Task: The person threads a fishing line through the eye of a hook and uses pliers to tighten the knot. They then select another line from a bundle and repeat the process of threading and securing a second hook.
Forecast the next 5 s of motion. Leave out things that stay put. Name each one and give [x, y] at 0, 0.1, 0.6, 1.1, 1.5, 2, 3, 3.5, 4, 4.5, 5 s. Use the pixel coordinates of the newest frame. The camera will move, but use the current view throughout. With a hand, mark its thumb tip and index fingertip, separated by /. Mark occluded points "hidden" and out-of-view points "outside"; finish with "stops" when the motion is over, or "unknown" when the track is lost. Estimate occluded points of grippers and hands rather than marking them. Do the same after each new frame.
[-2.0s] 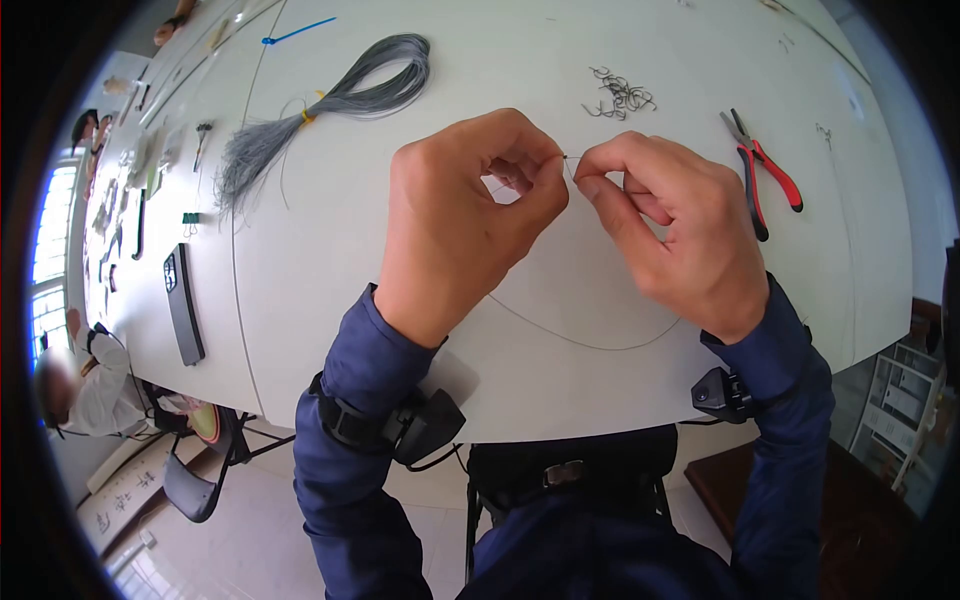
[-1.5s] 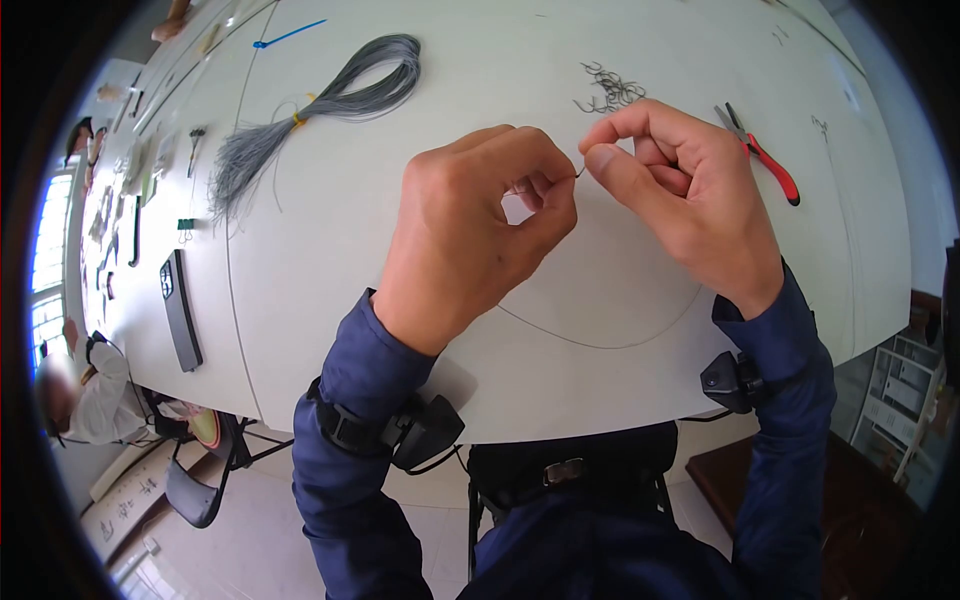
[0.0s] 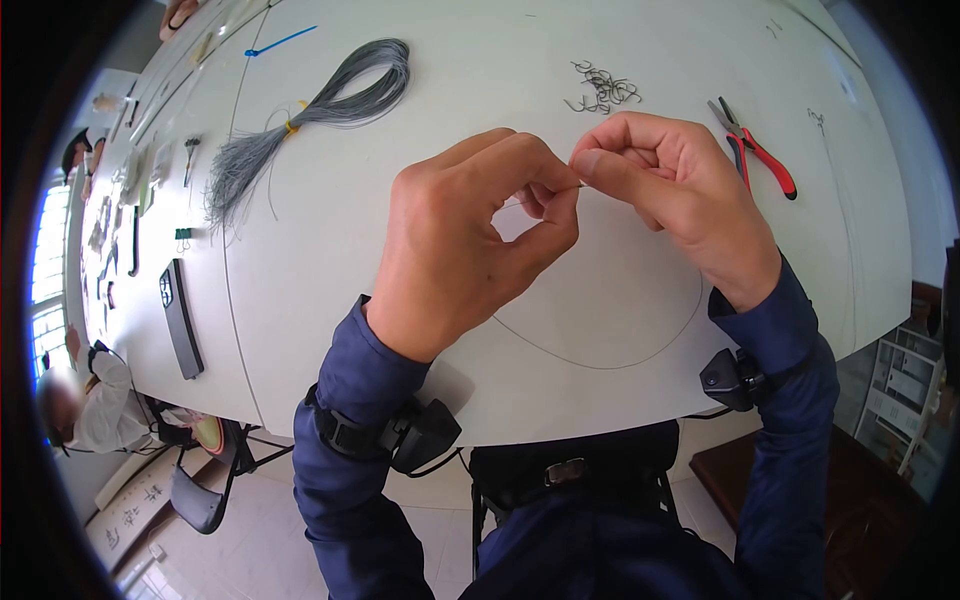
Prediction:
small dark fishing hook: [578, 186] [576, 183] [573, 154] [546, 136] [580, 169] [579, 165] [570, 160] [587, 171] [549, 135] [587, 169] [555, 143]
single gray fishing line strand: [612, 367] [612, 368] [610, 380] [605, 377] [610, 380] [609, 380] [607, 380] [609, 383] [607, 383] [613, 391] [613, 392]
left hand: [550, 201]/[555, 190] [546, 200]/[556, 188] [552, 173]/[548, 160] [524, 146]/[523, 136] [555, 180]/[556, 169] [558, 176]/[554, 167] [554, 169]/[547, 165] [561, 178]/[558, 172] [531, 145]/[523, 139] [563, 174]/[560, 169] [537, 153]/[529, 148]
right hand: [583, 161]/[580, 177] [584, 166]/[581, 178] [575, 157]/[569, 164] [584, 174]/[575, 166] [589, 148]/[591, 148] [590, 144]/[585, 145] [587, 159]/[585, 150] [587, 147]/[579, 154] [578, 170]/[579, 156] [589, 138]/[589, 141] [582, 162]/[589, 153]

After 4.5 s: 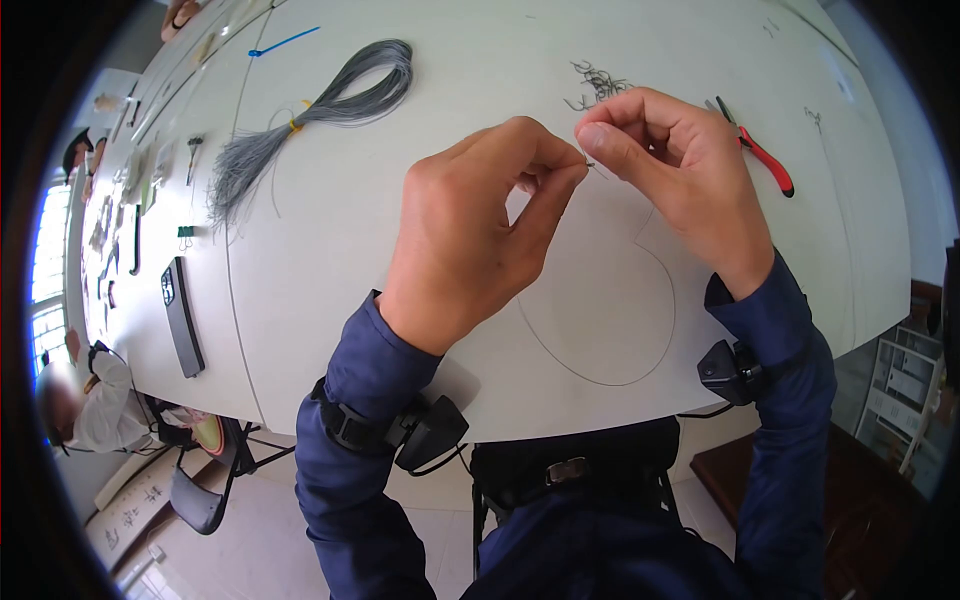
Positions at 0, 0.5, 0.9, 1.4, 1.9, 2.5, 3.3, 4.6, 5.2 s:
small dark fishing hook: [588, 165] [557, 140] [593, 167] [559, 135] [558, 132] [558, 129] [571, 142] stops
single gray fishing line strand: [615, 384] [616, 384] [626, 390] [626, 385] [630, 385] [628, 383] [628, 381] [633, 350] [637, 333]
left hand: [565, 170]/[561, 165] [539, 150]/[531, 145] [562, 177]/[561, 169] [541, 156]/[532, 138] [540, 151]/[532, 136] [543, 149]/[531, 136] [560, 155]/[553, 141] [546, 157]/[538, 151] [552, 160]/[543, 152]
right hand: [589, 135]/[589, 139] [584, 157]/[590, 148] [590, 140]/[580, 159] [586, 158]/[568, 116] [586, 146]/[556, 152] [590, 141]/[564, 145] [593, 131]/[582, 150] [580, 166]/[583, 164] [582, 159]/[586, 160]

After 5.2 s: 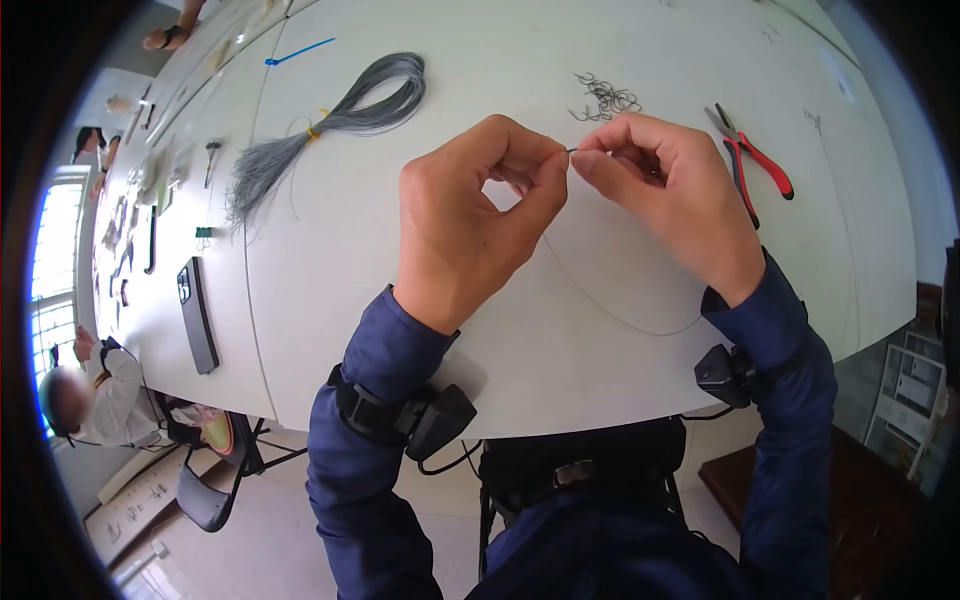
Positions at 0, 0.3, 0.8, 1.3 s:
single gray fishing line strand: [638, 330] [634, 317] [633, 304] [625, 282]
right hand: [584, 166]/[589, 167] [595, 165]/[599, 160] [579, 160]/[570, 162] [589, 147]/[584, 159]

